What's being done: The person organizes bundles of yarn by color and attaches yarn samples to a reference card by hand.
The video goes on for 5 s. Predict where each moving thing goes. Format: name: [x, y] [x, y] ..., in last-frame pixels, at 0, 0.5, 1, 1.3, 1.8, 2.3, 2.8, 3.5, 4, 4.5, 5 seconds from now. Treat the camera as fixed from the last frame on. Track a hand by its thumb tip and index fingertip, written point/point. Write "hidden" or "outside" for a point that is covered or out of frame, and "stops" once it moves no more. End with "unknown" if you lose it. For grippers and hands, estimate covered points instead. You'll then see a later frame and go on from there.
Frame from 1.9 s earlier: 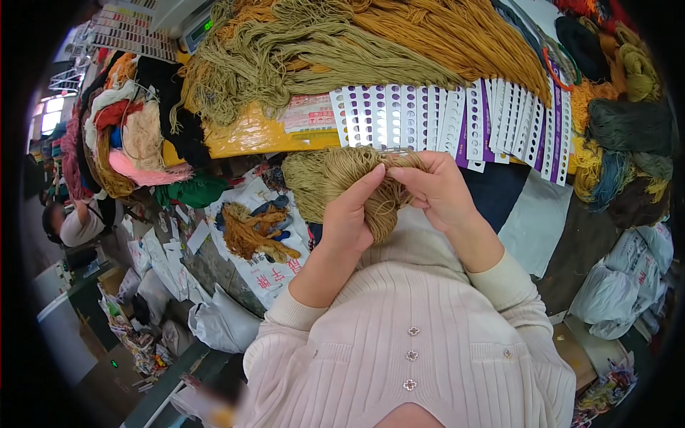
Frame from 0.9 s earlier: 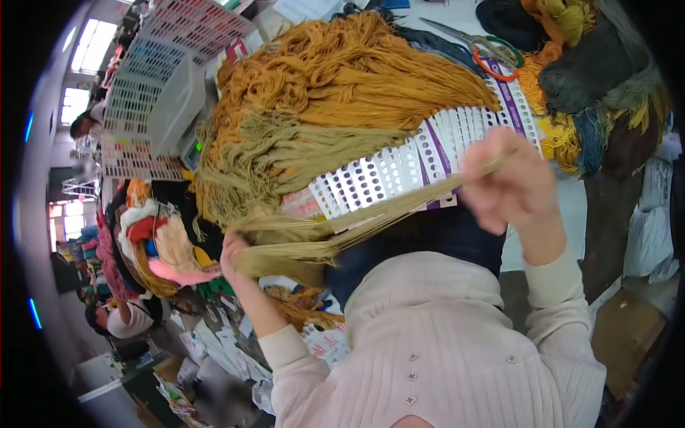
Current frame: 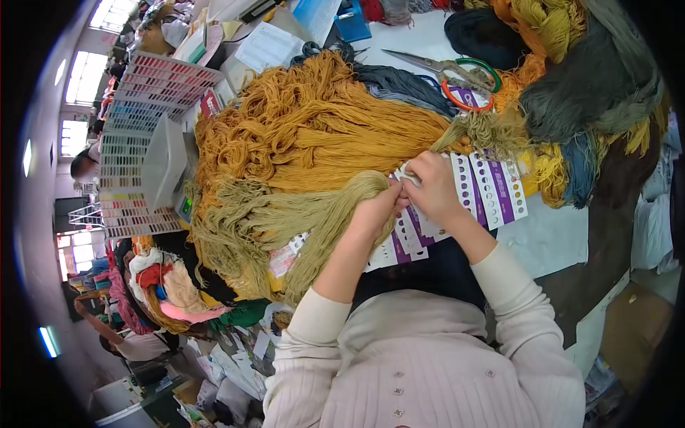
olive-green yarn skein: [340, 212] [341, 209] [343, 195] [344, 194] [306, 249] [227, 264] [253, 334] [287, 318] stops
thin bunch of olive-green yarn strands: [476, 131] [479, 133] [478, 140] [469, 148] [385, 187] [298, 202] hidden hidden hidden hidden hidden
left hand: [399, 184]/[403, 189] [392, 191]/[397, 192] [378, 187]/[381, 187] [379, 192]/[386, 188] [266, 214]/[268, 223] [161, 225]/[166, 221] [227, 308]/[242, 295] [310, 310]/[323, 295] [312, 308]/[324, 295] [305, 308]/[323, 293] [306, 309]/[323, 294]
right hand: [409, 179]/[413, 175] [405, 210]/[403, 186] [408, 199]/[406, 182] [411, 184]/[408, 173] [398, 197]/[402, 175] [396, 199]/[400, 179] [390, 202]/[393, 184] [333, 303]/[328, 305] [331, 310]/[326, 309] [329, 304]/[326, 304] [324, 310]/[321, 311]

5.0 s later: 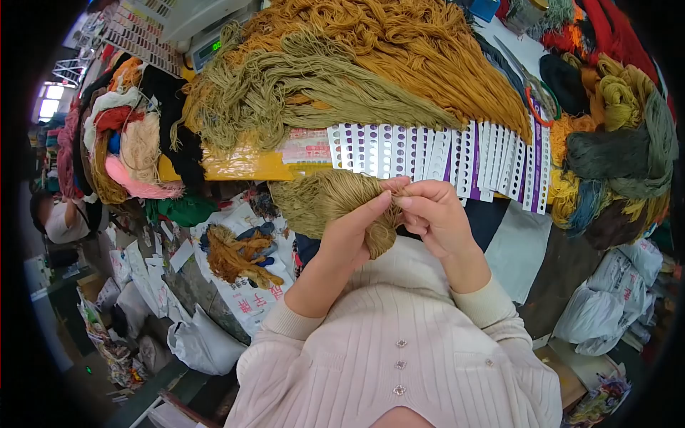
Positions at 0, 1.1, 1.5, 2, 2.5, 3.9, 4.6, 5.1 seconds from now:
olive-green yarn skein: [337, 199] [346, 199] [337, 206] [330, 211] [328, 207] [335, 207] stops
left hand: [381, 191]/[404, 183] [381, 200]/[397, 198] [369, 209]/[379, 220] [370, 212]/[384, 215] [353, 201]/[389, 195] [361, 198]/[391, 195] [359, 199]/[389, 196] [366, 199]/[393, 186]
right hand: [406, 200]/[399, 200] [416, 205]/[404, 205] [417, 206]/[401, 212] [419, 201]/[406, 211] [412, 202]/[398, 210] [406, 215]/[392, 206] [416, 213]/[410, 209] [403, 210]/[391, 205]

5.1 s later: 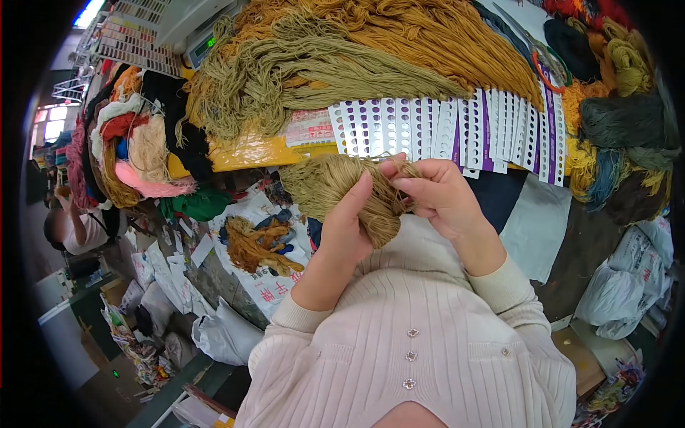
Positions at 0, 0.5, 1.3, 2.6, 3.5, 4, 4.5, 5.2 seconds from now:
olive-green yarn skein: [336, 185] [350, 170] hidden [442, 92] [449, 89] [438, 109] [450, 78] [308, 96]
thin bunch of olive-green yarn strands: hidden [425, 192] hidden [571, 126] [568, 139] [513, 84] [488, 92] [413, 49]
left hand: [365, 173]/[394, 158] [394, 185]/[403, 188] unknown
right hand: [405, 182]/[392, 178] [443, 204]/[438, 203] unknown

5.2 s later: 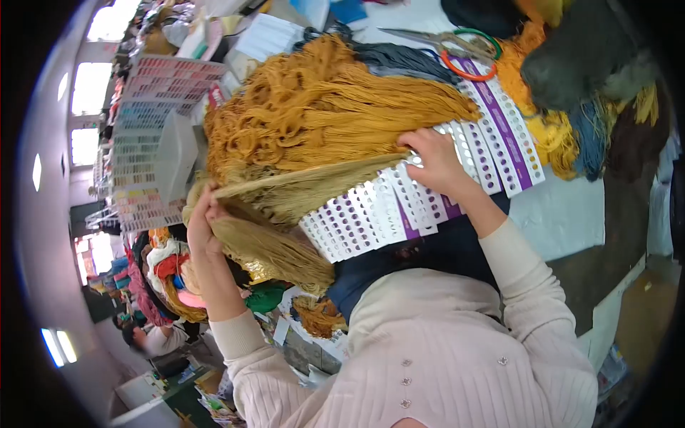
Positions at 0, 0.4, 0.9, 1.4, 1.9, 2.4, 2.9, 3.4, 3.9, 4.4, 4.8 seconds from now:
olive-green yarn skein: [262, 246] [195, 320] [262, 311] [280, 304] [287, 302] [285, 301] [289, 299] [288, 301] [286, 304] [294, 299] [293, 299]
left hand: [203, 195]/[208, 190] [135, 340]/[133, 327] [273, 281]/[285, 278] [292, 287]/[311, 261] [295, 292]/[317, 269] [304, 290]/[315, 274] [305, 286]/[316, 272] [313, 294]/[318, 274] [298, 293]/[311, 279] [307, 289]/[323, 267] [313, 288]/[323, 271]
right hand: [413, 165]/[405, 146] [408, 171]/[402, 149] [377, 213]/[379, 206] [314, 281]/[311, 283] [320, 283]/[314, 284] [321, 289]/[316, 286] [325, 291]/[320, 289] [329, 290]/[320, 288] [331, 277]/[325, 281] [328, 291]/[326, 289] [329, 289]/[324, 286]

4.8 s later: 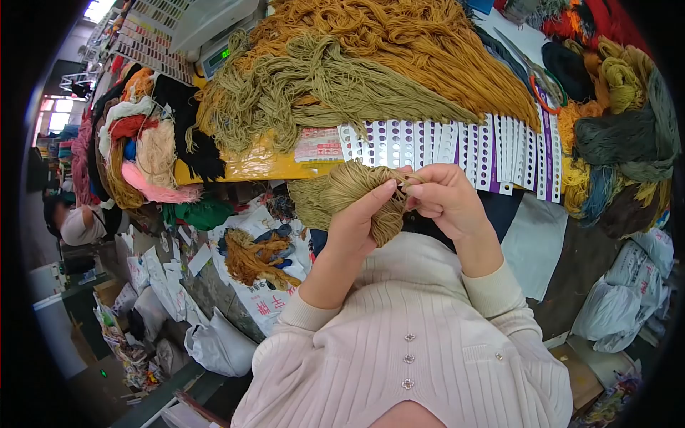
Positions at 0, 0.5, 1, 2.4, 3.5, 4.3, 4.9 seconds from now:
olive-green yarn skein: [342, 190] [343, 190] [340, 192] [349, 194] [350, 191] [262, 188] [344, 130]
thin bunch of olive-green yarn strands: hidden hidden hidden hidden hidden [499, 166] [611, 167]
left hand: [389, 183]/[405, 170] [387, 178]/[404, 171] [369, 172]/[399, 170] [380, 181]/[405, 164] [385, 177]/[403, 163] [190, 164]/[189, 164] [338, 68]/[345, 65]
right hand: [416, 190]/[407, 185] [410, 191]/[398, 182] [426, 179]/[417, 179] [405, 189]/[399, 192] [414, 181]/[405, 180] [616, 168]/[613, 169] [566, 116]/[562, 117]

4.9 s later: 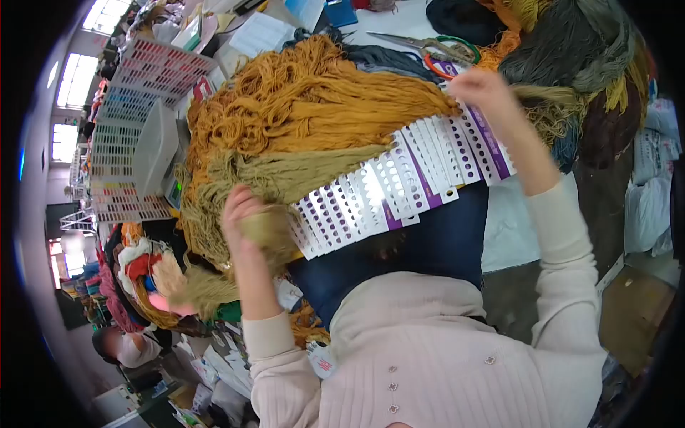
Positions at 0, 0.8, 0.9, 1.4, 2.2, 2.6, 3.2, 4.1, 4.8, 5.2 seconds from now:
olive-green yarn skein: [262, 235] [354, 148] [357, 147] [351, 149] [364, 149] [364, 139] [280, 205] [346, 143] [186, 304] [202, 329]
thin bunch of olive-green yarn strands: [546, 107] [502, 115] [502, 115] [502, 126] [490, 130] [478, 125] [335, 147] [391, 139] hidden hidden
left hand: [235, 190]/[234, 189] [401, 142]/[404, 142] [403, 138]/[407, 139] [386, 143]/[388, 145] [403, 141]/[407, 136] [393, 132]/[401, 134] [237, 148]/[239, 144] [373, 143]/[372, 146] [118, 337]/[114, 328] [204, 292]/[216, 282]
right hand: [457, 89]/[455, 91] [414, 157]/[414, 137] [417, 158]/[416, 141] [418, 150]/[416, 134] [424, 135]/[421, 122] [413, 138]/[409, 135] [405, 139]/[400, 137] [407, 139]/[404, 124] [397, 148]/[394, 129] [377, 176]/[373, 157]

